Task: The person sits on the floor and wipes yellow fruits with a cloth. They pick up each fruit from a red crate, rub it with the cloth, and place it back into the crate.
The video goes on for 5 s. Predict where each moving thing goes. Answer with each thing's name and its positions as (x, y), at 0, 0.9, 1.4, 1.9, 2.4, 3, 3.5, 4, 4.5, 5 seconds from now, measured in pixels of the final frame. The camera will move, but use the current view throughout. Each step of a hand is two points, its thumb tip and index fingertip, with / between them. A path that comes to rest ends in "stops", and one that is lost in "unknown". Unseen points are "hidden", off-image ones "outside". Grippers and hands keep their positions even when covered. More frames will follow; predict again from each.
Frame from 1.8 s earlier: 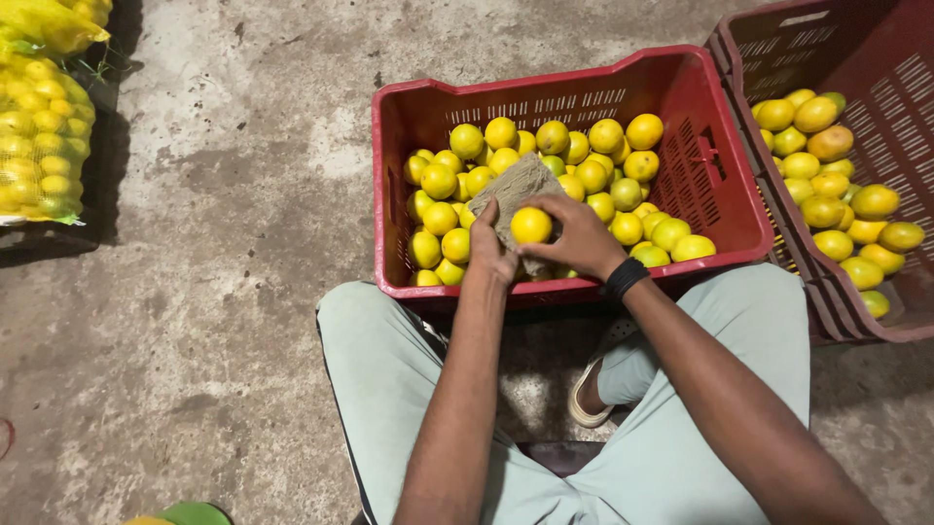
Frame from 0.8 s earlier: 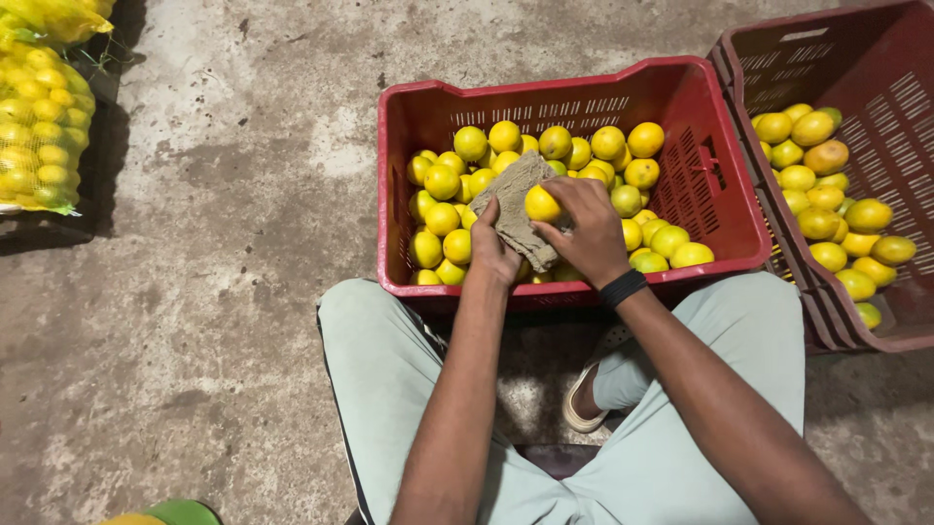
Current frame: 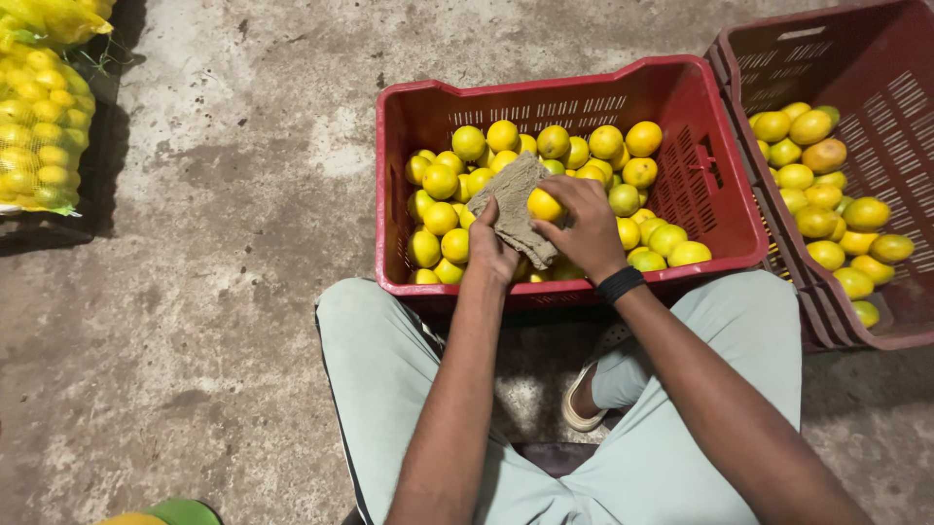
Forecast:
grey-beige cloth: (514, 207) (518, 196) (525, 209) (522, 213) (533, 226) (529, 224) (515, 224) (510, 219) (507, 214) (508, 202)
yellow citrus fruit: (546, 204) (530, 214) (575, 183) hidden hidden hidden hidden hidden hidden hidden
yellow citrus fruit: (502, 136) (502, 136) (502, 136) (502, 136) (506, 141) (545, 184) (538, 216) (537, 216) (529, 215) (522, 220)
left hand: (490, 194)/(517, 184) (490, 197)/(514, 190) (488, 197)/(515, 187) (502, 204)/(513, 198) (520, 214)/(524, 205) (508, 214)/(526, 204) (505, 210)/(529, 201) (498, 209)/(522, 201) (494, 206)/(518, 193) (493, 204)/(517, 194)
right hand: (535, 226)/(542, 181) (525, 242)/(531, 192) (565, 210)/(583, 163) (610, 168)/(612, 142) (503, 163)/(505, 125) (544, 212)/(558, 164) (533, 243)/(545, 201) (527, 239)/(542, 196) (526, 236)/(530, 194) (520, 244)/(522, 198)

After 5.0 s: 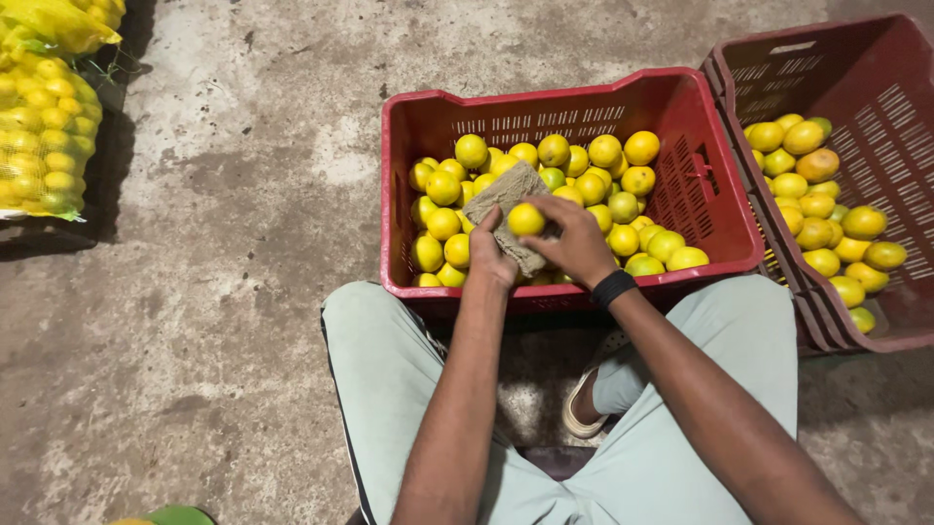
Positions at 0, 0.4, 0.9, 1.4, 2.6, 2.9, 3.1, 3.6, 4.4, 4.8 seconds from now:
grey-beige cloth: (511, 204) (515, 215) (517, 217) (518, 217) (518, 206) (521, 220) (528, 222) (527, 220) (522, 208) (518, 208)
yellow citrus fruit: (525, 220) (542, 206) (542, 206) (544, 205) (528, 223) (552, 197) (566, 183) (623, 159) (519, 236) (525, 235)
right hand: (522, 244)/(524, 200) (532, 228)/(545, 187) (536, 222)/(545, 188) (532, 227)/(543, 188) (525, 240)/(532, 202) (564, 200)/(557, 177) (567, 198)/(579, 160) (607, 179)/(635, 144) (529, 241)/(536, 221) (525, 257)/(523, 215)

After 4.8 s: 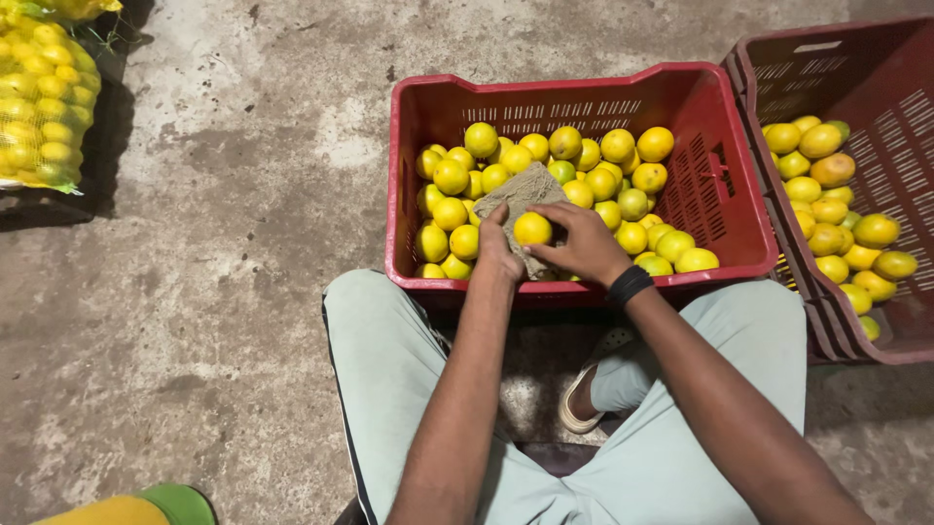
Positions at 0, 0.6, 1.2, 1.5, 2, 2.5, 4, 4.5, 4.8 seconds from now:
yellow citrus fruit: (533, 229) (534, 227) (536, 229) (544, 237) (568, 287) (768, 294) (535, 216) (536, 222) (543, 222)
left hand: (502, 204)/(519, 204) (504, 201)/(527, 199) (504, 203)/(519, 206) (506, 204)/(530, 201) (498, 212)/(515, 206) (503, 211)/(517, 205) (506, 199)/(534, 192) (502, 201)/(533, 194) (503, 201)/(526, 194)
right hand: (531, 252)/(531, 209) (529, 251)/(535, 209) (533, 251)/(531, 210) (548, 256)/(533, 222) (594, 307)/(551, 268) (797, 287)/(760, 273) (548, 221)/(544, 192) (545, 229)/(540, 199) (542, 245)/(535, 206)

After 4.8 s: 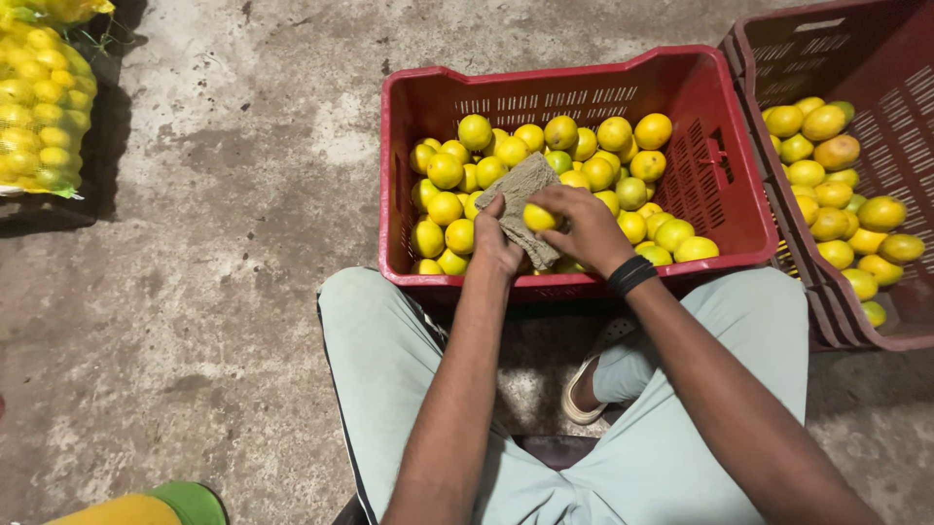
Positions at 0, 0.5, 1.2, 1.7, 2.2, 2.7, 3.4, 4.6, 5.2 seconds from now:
yellow citrus fruit: (540, 214) (542, 192) (535, 214) (539, 209) (553, 203) (528, 217) (535, 207) (661, 125) (917, 320)
left hand: (501, 193)/(525, 186) (499, 193)/(527, 187) (499, 194)/(526, 188) (497, 195)/(523, 186) (499, 191)/(524, 182) (499, 194)/(527, 187) (498, 197)/(522, 187) (489, 198)/(517, 184) (503, 205)/(507, 196)
right hand: (539, 238)/(532, 199) (545, 204)/(552, 167) (531, 234)/(533, 192) (534, 233)/(535, 188) (548, 225)/(557, 182) (531, 238)/(533, 196) (539, 222)/(541, 189) (692, 134)/(668, 118) (603, 173)/(609, 148)

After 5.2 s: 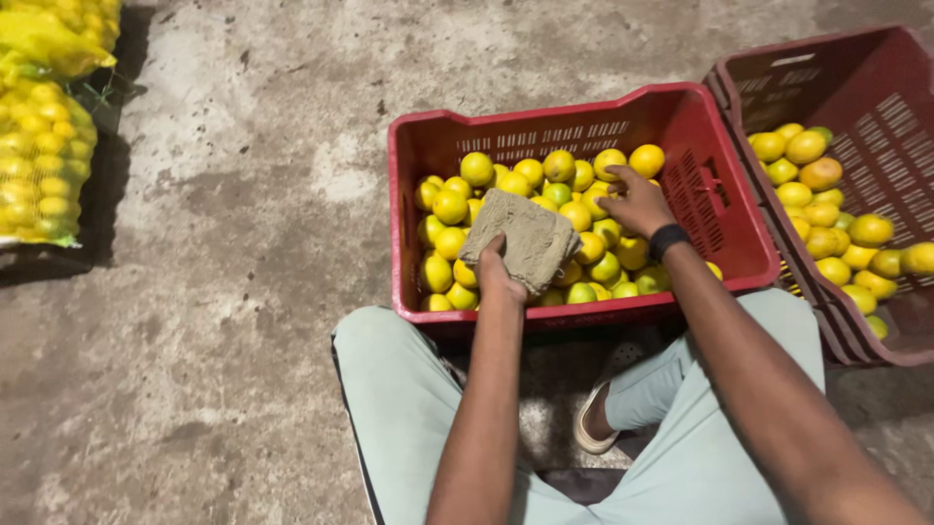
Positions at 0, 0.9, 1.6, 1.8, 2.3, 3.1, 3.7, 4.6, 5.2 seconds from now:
yellow citrus fruit: (575, 216) (534, 241) (552, 237) (538, 262) (535, 258) (545, 241) (537, 252) (544, 255) (533, 249)
left hand: (501, 232)/(503, 223) (509, 226)/(539, 221) (509, 222)/(532, 214) (508, 230)/(535, 235) (505, 227)/(533, 230) (506, 222)/(521, 219) stops
right hand: (596, 199)/(600, 175) (541, 251)/(537, 217) (538, 256)/(547, 211) (532, 276)/(529, 236) (533, 272)/(532, 238) (534, 256)/(539, 216) (532, 270)/(527, 227) (534, 272)/(531, 227) (534, 256)/(533, 225)

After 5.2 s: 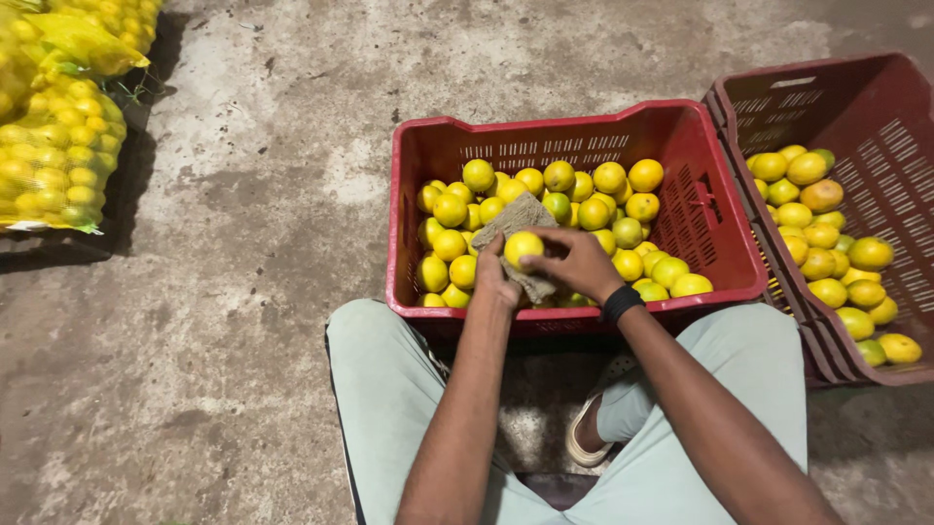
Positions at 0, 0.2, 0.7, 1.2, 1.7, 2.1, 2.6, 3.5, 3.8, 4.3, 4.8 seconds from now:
yellow citrus fruit: (524, 251) (526, 244) (536, 244) (526, 241) (532, 231) (531, 234) (532, 242) (521, 254) (534, 255) (533, 252) (522, 253)
right hand: (527, 259)/(528, 230) (527, 252)/(535, 222) (528, 257)/(534, 223) (523, 256)/(532, 219) (524, 257)/(532, 211) (539, 232)/(546, 205) (540, 229)/(547, 219) (520, 269)/(526, 229) stops

